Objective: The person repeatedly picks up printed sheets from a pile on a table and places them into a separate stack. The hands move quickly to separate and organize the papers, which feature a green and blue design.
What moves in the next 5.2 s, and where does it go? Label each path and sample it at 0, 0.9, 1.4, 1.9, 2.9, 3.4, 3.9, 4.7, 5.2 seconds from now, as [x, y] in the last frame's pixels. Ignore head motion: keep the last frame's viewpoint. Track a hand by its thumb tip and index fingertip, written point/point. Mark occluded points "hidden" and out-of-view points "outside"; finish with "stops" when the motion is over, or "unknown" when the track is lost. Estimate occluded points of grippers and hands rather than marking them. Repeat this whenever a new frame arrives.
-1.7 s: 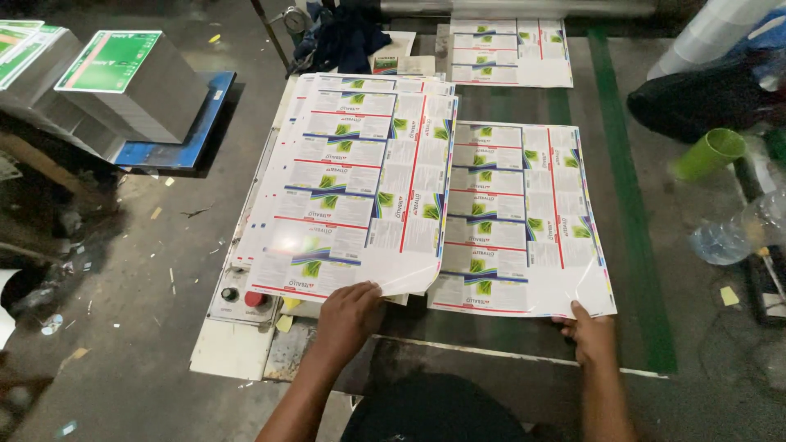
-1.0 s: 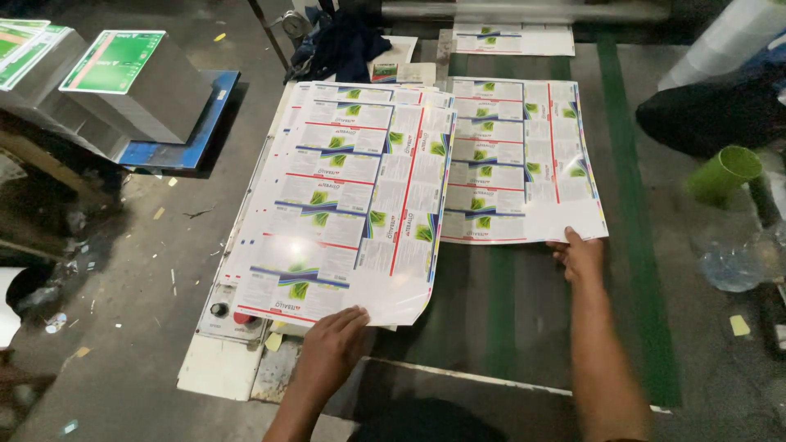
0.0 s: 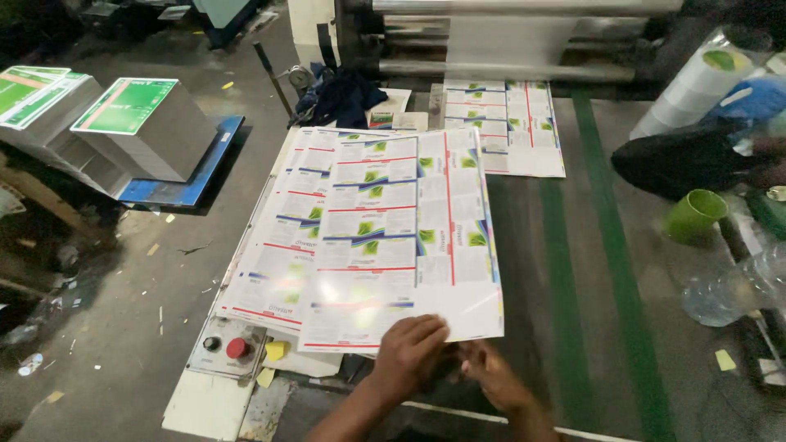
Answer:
printed sheet: [403, 233] [514, 211] [506, 152] [506, 152] [506, 152] [506, 152] hidden hidden hidden
printed sheet: [289, 233] [346, 235] [349, 242] [366, 267] [506, 280] [513, 183] [529, 138] stops
printed sheet: hidden hidden hidden [269, 231] [285, 243] [353, 232] [420, 230] [545, 326] [523, 239]
left hand: [442, 345]/[443, 329] [366, 373]/[367, 335] [347, 369]/[352, 336] [418, 378]/[417, 354] [320, 353]/[328, 322] [331, 344]/[335, 332] [389, 341]/[392, 325] [370, 356]/[351, 311] [353, 351]/[350, 325]
right hand: [466, 351]/[458, 340] [566, 284]/[569, 276] [546, 245]/[547, 240] [447, 373]/[436, 359] [586, 384]/[591, 376] [552, 247]/[551, 242] [485, 309]/[480, 295] [574, 383]/[573, 375] [551, 291]/[549, 287]

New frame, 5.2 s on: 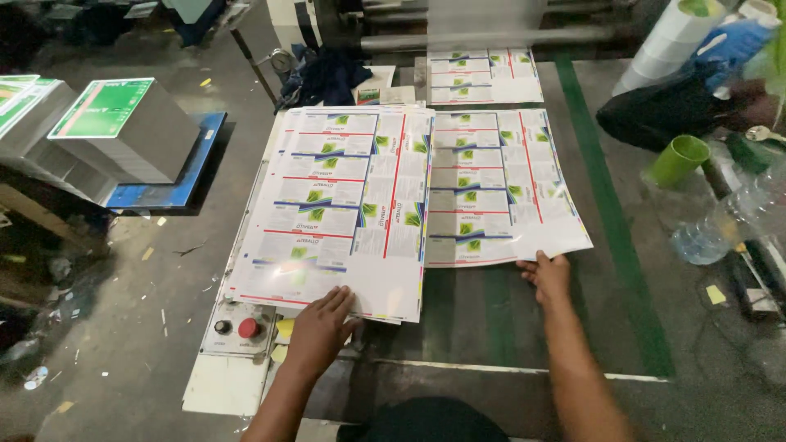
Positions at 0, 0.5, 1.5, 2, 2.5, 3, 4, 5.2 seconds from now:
printed sheet: [504, 184] [474, 132] [474, 132] [474, 132] [474, 132] hidden hidden hidden
printed sheet: [338, 206] [321, 198] [523, 276] [503, 218] [489, 151] stops
printed sheet: hidden hidden [310, 238] [339, 217] [334, 207] [405, 265] [499, 229] [466, 153]
printed sheet: hidden hidden hidden hidden hidden [287, 214] [337, 199] [411, 262]
left hand: [356, 321]/[350, 297] [312, 272]/[314, 267] [359, 315]/[352, 284] [346, 305]/[352, 292] [347, 290]/[343, 282] [436, 343]/[439, 319] [358, 304]/[359, 285] [466, 369]/[467, 348]
right hand: [539, 252]/[537, 248] [505, 262]/[505, 253] [575, 348]/[580, 339] [544, 274]/[546, 266] [517, 268]/[521, 257] [488, 319]/[480, 318] [551, 306]/[548, 299] [489, 336]/[479, 340]

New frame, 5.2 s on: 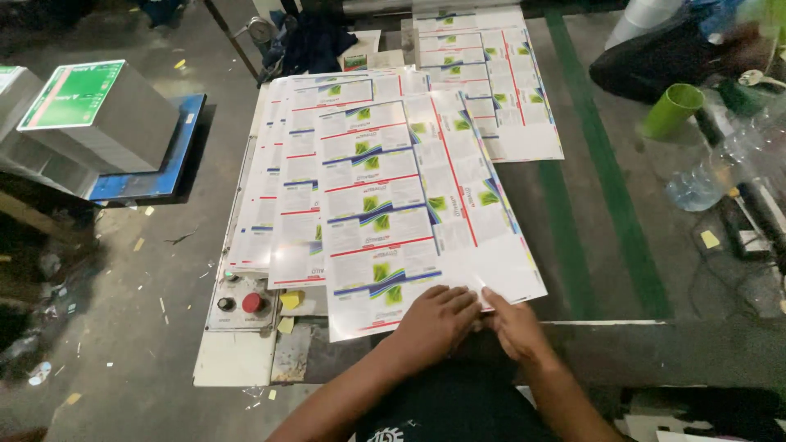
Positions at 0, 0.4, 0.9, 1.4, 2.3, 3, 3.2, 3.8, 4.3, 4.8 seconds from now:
printed sheet: [418, 209] [505, 204] [508, 197] [479, 62] [479, 62] [479, 62] [479, 62] [479, 62] [479, 62] hidden
printed sheet: [301, 184] [342, 176] [336, 182] [340, 189] [451, 216] [521, 209] [520, 211] [499, 203] [483, 88] outside
printed sheet: hidden hidden hidden hidden [312, 184] [341, 185] [340, 187] [316, 187] [334, 122] [349, 106]
left hand: [470, 324]/[470, 304] [402, 299]/[391, 261] [356, 284]/[361, 269] [345, 274]/[346, 263] [401, 291]/[386, 260] [384, 292]/[388, 274] [384, 290]/[383, 282] [387, 292]/[382, 286] [386, 300]/[390, 285] [377, 293]/[379, 279]
right hand: [489, 294]/[479, 300] [577, 297]/[580, 287] [558, 282]/[561, 275] [538, 256]/[540, 248] [541, 289]/[539, 286] [583, 304]/[585, 298] [585, 303]/[587, 294] [574, 293]/[572, 288] [544, 190]/[544, 186] [521, 124]/[525, 122]

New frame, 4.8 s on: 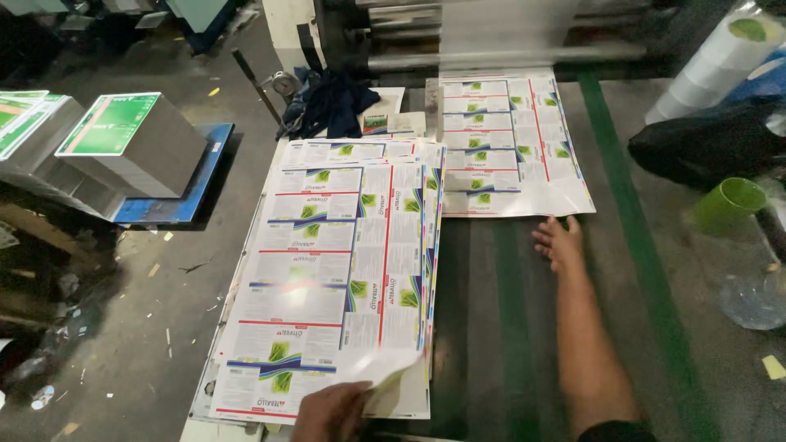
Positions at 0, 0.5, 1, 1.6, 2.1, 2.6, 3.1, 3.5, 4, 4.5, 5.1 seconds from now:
printed sheet: [325, 282] [345, 396] [530, 283] [525, 210] [539, 206] [539, 206] [539, 206] [539, 206] [539, 206] hidden hidden
printed sheet: hidden [252, 313] [334, 287] [344, 293] [323, 292] [488, 349] [541, 305] [531, 248] [495, 258] stops
printed sheet: hidden hidden hidden hidden hidden [311, 302] [347, 301] [341, 325] [362, 417] outside outside
printed sheet: hidden hidden hidden hidden hidden hidden hidden hidden [248, 352] [256, 355] [272, 336]
left hand: [364, 407]/[369, 390] [462, 414]/[469, 382] [378, 430]/[364, 375] [356, 423]/[361, 401] [333, 376]/[333, 366] outside/[446, 425] [350, 426]/[356, 397] [338, 425]/[339, 409] outside outside/[377, 423] [288, 424]/[292, 399]
right hand: [550, 218]/[556, 214] [480, 365]/[463, 359] [603, 355]/[605, 346] [583, 258]/[581, 254] [515, 338]/[513, 320] [543, 408]/[543, 395] [589, 374]/[589, 363] [570, 302]/[566, 298] [468, 429]/[462, 410] outside outside/[597, 431]

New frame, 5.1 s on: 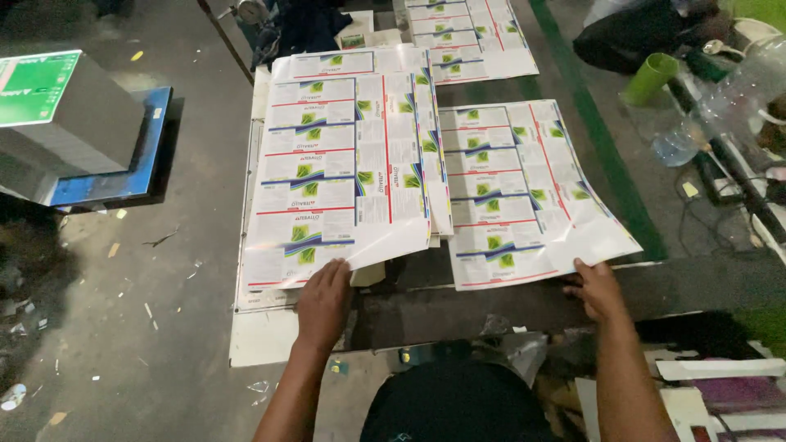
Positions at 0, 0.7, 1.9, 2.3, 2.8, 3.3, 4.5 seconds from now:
printed sheet: [528, 190] outside outside outside outside outside hidden
printed sheet: [338, 178] [453, 161] [559, 187] [558, 140] [597, 56] stops
printed sheet: hidden [374, 61] [370, 137] [377, 134] [423, 154] [475, 180] [526, 162]
printed sheet: hidden hidden hidden hidden [364, 129] [364, 129] [429, 126]
left hand: [347, 284]/[346, 262] [430, 271]/[429, 258] [398, 244]/[388, 214] [386, 224]/[388, 217] [441, 265]/[440, 250] [467, 257]/[465, 237] [419, 225]/[416, 222]
right hand: [582, 257]/[582, 252] [530, 200]/[521, 202] [597, 283]/[599, 274] [564, 229]/[562, 226] [530, 240]/[524, 232] [545, 258]/[542, 250] [582, 237]/[582, 230]

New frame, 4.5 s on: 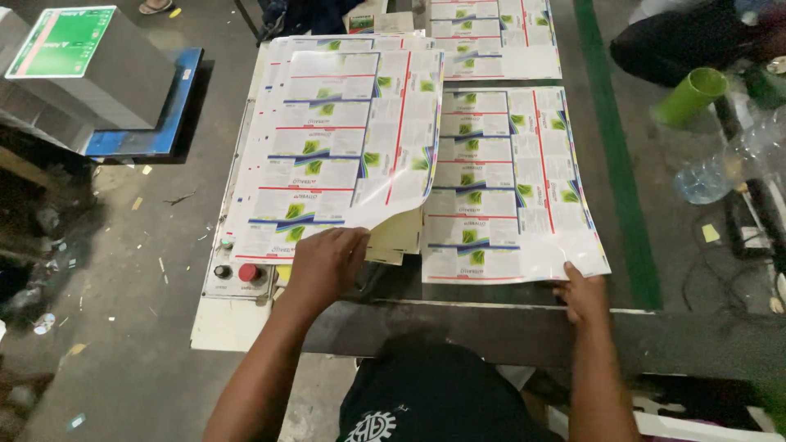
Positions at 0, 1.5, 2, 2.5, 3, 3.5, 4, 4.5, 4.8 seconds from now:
printed sheet: [510, 182] [478, 51] [478, 51] [478, 51] [478, 51] [478, 51] hidden hidden hidden
printed sheet: [344, 153] [434, 225] [495, 221] [511, 191] [516, 120] [512, 59] [501, 6] stops
printed sheet: hidden [327, 154] [327, 154] [327, 154] [349, 145] [347, 143] [338, 149] [331, 137] [387, 163]
left hand: [364, 242]/[362, 238] [407, 264]/[407, 244] [353, 238]/[322, 208] [339, 246]/[322, 223] [400, 193]/[386, 160] [398, 271]/[381, 224] [379, 261]/[373, 233] [354, 217]/[350, 214] [447, 275]/[444, 255]
right hand: [567, 265]/[570, 258] [554, 298]/[553, 291] [586, 309]/[587, 302] [592, 280]/[593, 273] [572, 202]/[573, 194] [548, 137]/[545, 134] [530, 231]/[525, 221] [480, 258]/[473, 246] [465, 248]/[454, 257]

